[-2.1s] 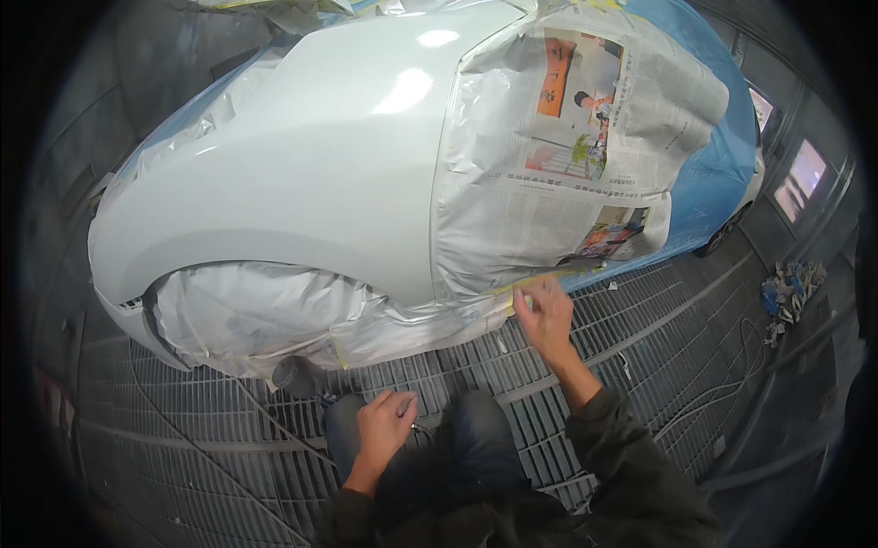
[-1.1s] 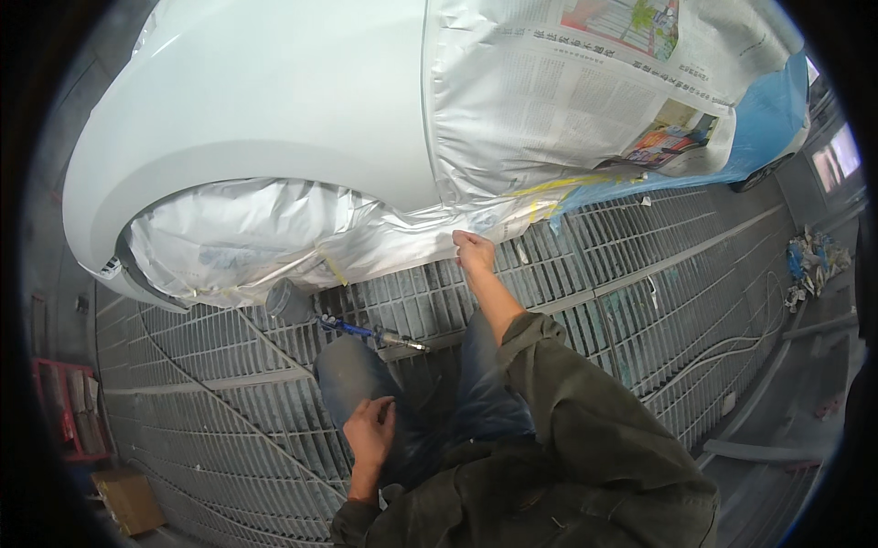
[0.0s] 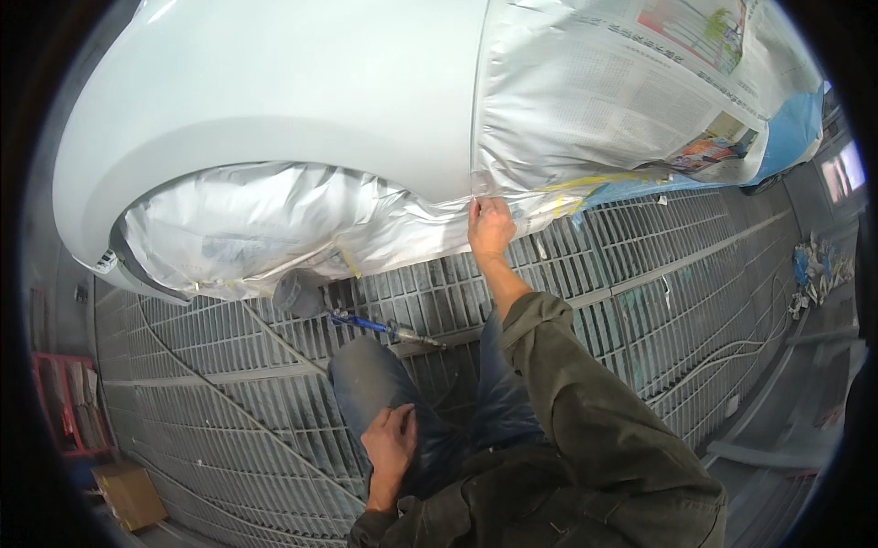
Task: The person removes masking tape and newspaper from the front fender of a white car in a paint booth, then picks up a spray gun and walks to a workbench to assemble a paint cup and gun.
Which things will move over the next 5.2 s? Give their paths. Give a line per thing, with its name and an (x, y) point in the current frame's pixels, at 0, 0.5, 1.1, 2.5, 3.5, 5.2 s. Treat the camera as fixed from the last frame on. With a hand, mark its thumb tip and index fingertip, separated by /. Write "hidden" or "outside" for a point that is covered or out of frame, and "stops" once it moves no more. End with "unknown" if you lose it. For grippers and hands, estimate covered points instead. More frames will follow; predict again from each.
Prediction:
left hand: (412, 414)/(410, 409) (431, 314)/(435, 306) (480, 219)/(484, 212) (482, 206)/(481, 192) (486, 202)/(480, 194) (473, 196)/(471, 197)
right hand: (475, 203)/(479, 202) (533, 256)/(536, 251) (569, 309)/(565, 301) (607, 280)/(596, 271) (610, 284)/(599, 276) (613, 287)/(602, 280)

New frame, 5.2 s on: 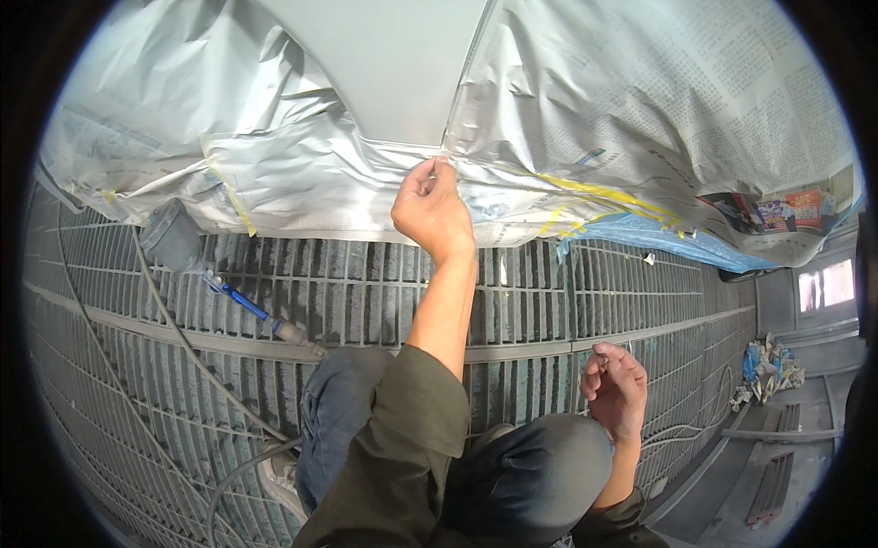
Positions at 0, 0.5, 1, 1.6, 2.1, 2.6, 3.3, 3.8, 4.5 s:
narrow newspaper strip with yellow tape: (494, 164) (491, 168) (498, 164) (489, 170) (479, 162) (481, 158) (528, 149) (538, 146) (548, 156)
left hand: (443, 159)/(439, 162) (455, 175)/(448, 178) (462, 159)/(458, 164) (465, 199)/(462, 183) (455, 165)/(466, 177) (458, 157)/(478, 174) (460, 159)/(480, 176) (482, 124)/(501, 149) (478, 100)/(506, 127)
right hand: (614, 361)/(599, 346) (611, 356)/(595, 341) (607, 352)/(591, 338) (498, 206)/(503, 181) (474, 174)/(483, 169) (488, 173)/(496, 174) (600, 182)/(606, 190) (601, 175)/(607, 187) (614, 184)/(618, 191)

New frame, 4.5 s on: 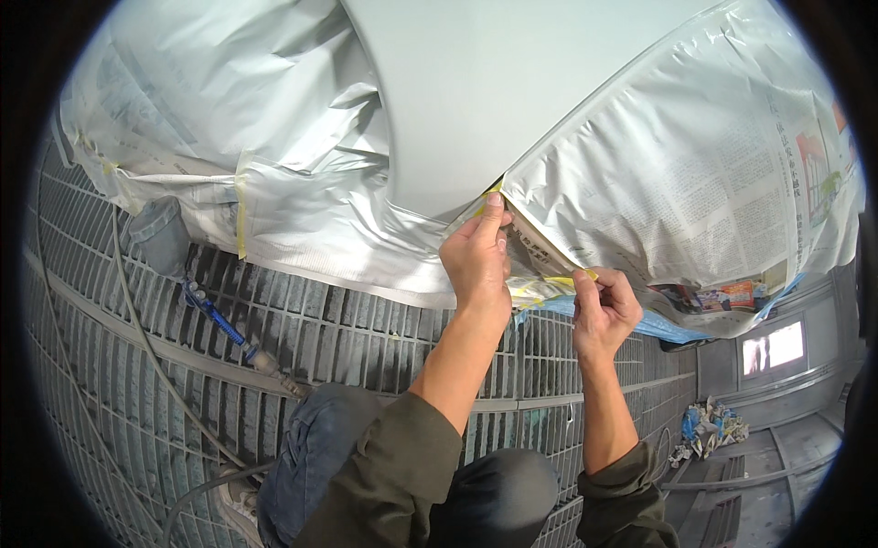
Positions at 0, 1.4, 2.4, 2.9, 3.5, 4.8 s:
narrow newspaper strip with yellow tape: (538, 247) (579, 289) (574, 282) (608, 271) stops
left hand: (493, 192)/(507, 217) (565, 308)/(540, 264) (542, 276)/(539, 260) (575, 273)/(568, 262) (548, 270)/(546, 258) (495, 198)/(512, 234)
right hand: (584, 273)/(585, 279) (540, 309)/(538, 322) (574, 325)/(567, 328) (586, 298)/(572, 296) (597, 300)/(587, 288) (525, 208)/(520, 213)

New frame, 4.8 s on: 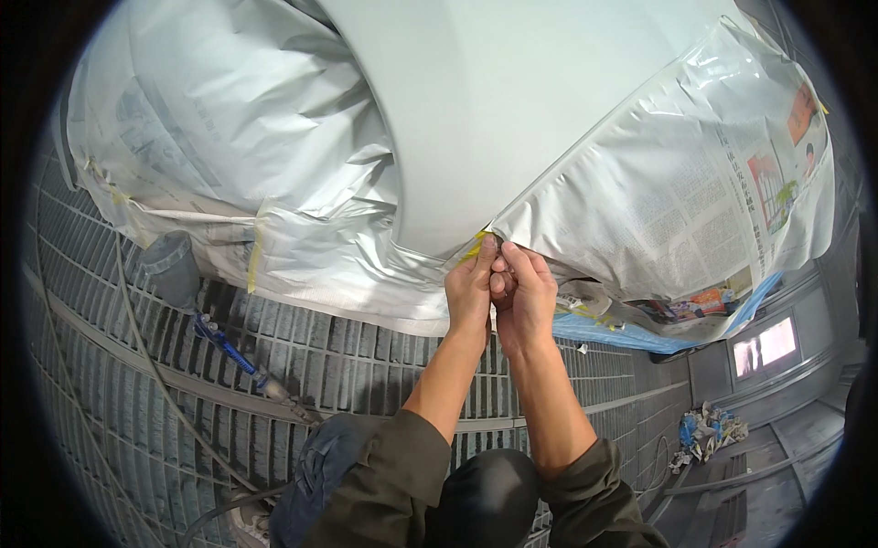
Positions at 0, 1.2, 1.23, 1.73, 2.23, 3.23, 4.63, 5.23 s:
large newspaper masking sheet with colour photos: (672, 192) (679, 189) (679, 189) (686, 187) (679, 195) (678, 190) (687, 188) (711, 187)
left hand: (485, 237)/(501, 267) (490, 240)/(505, 263) (490, 240)/(506, 263) (493, 243)/(507, 263) (491, 240)/(508, 254) (510, 251)/(515, 250) (507, 247)/(515, 245) (541, 276)/(536, 273)
right hand: (511, 245)/(507, 249) (524, 240)/(526, 263) (525, 240)/(527, 267) (527, 248)/(531, 272) (523, 253)/(524, 270) (518, 267)/(523, 255) (525, 241)/(516, 252) (640, 268)/(647, 278)

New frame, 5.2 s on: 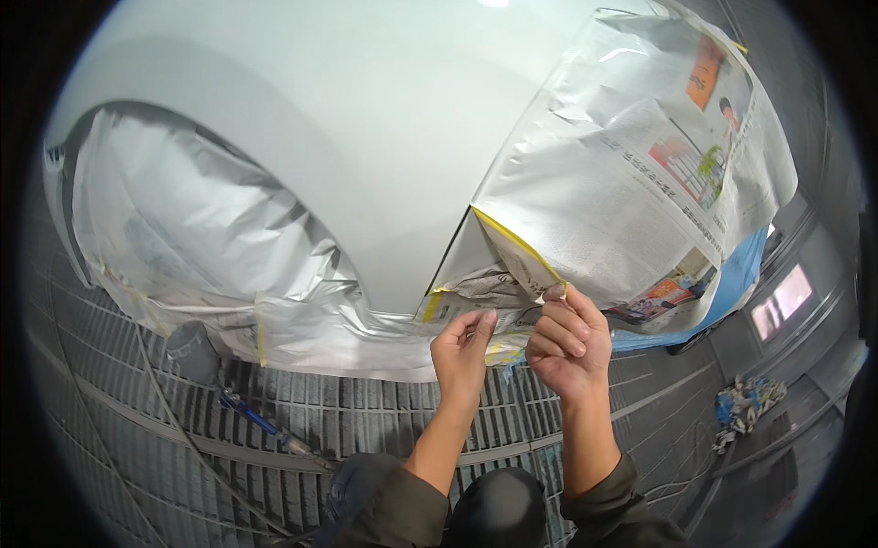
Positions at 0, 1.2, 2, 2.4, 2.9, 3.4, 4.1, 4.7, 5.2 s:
large newspaper masking sheet with colour photos: (638, 185) (704, 173) (680, 165) (664, 166) stops
left hand: (489, 313)/(488, 310) (663, 252)/(670, 244) (653, 224)/(675, 197) (648, 229)/(659, 186) (639, 231)/(650, 191) (688, 331)/(670, 304) outside (730, 507)/(703, 527) (730, 438)/(709, 469)
right hand: (567, 287)/(569, 295) (715, 322)/(696, 320) (683, 228)/(695, 231) (680, 216)/(694, 221) (684, 214)/(672, 216) (683, 266)/(671, 269) (653, 418)/(639, 416) (700, 409)/(691, 417) (726, 359)/(715, 365)

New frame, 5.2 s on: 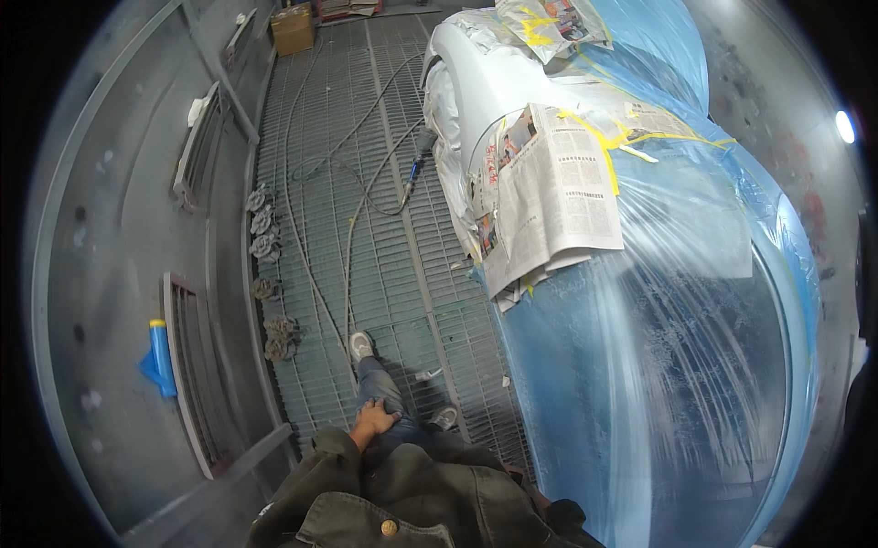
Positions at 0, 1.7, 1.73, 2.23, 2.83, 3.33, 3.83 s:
left hand: (398, 413)/(378, 397) (368, 304)/(366, 301) (372, 294)/(370, 291) (400, 240)/(404, 244) (336, 220)/(347, 226) (322, 178)/(330, 176) (371, 159)/(374, 158)
right hand: (496, 473)/(493, 469) (438, 333)/(449, 358) (437, 334)/(448, 359) (393, 330)/(389, 349) (365, 301)/(373, 308) (393, 278)/(399, 279) (427, 256)/(439, 255)

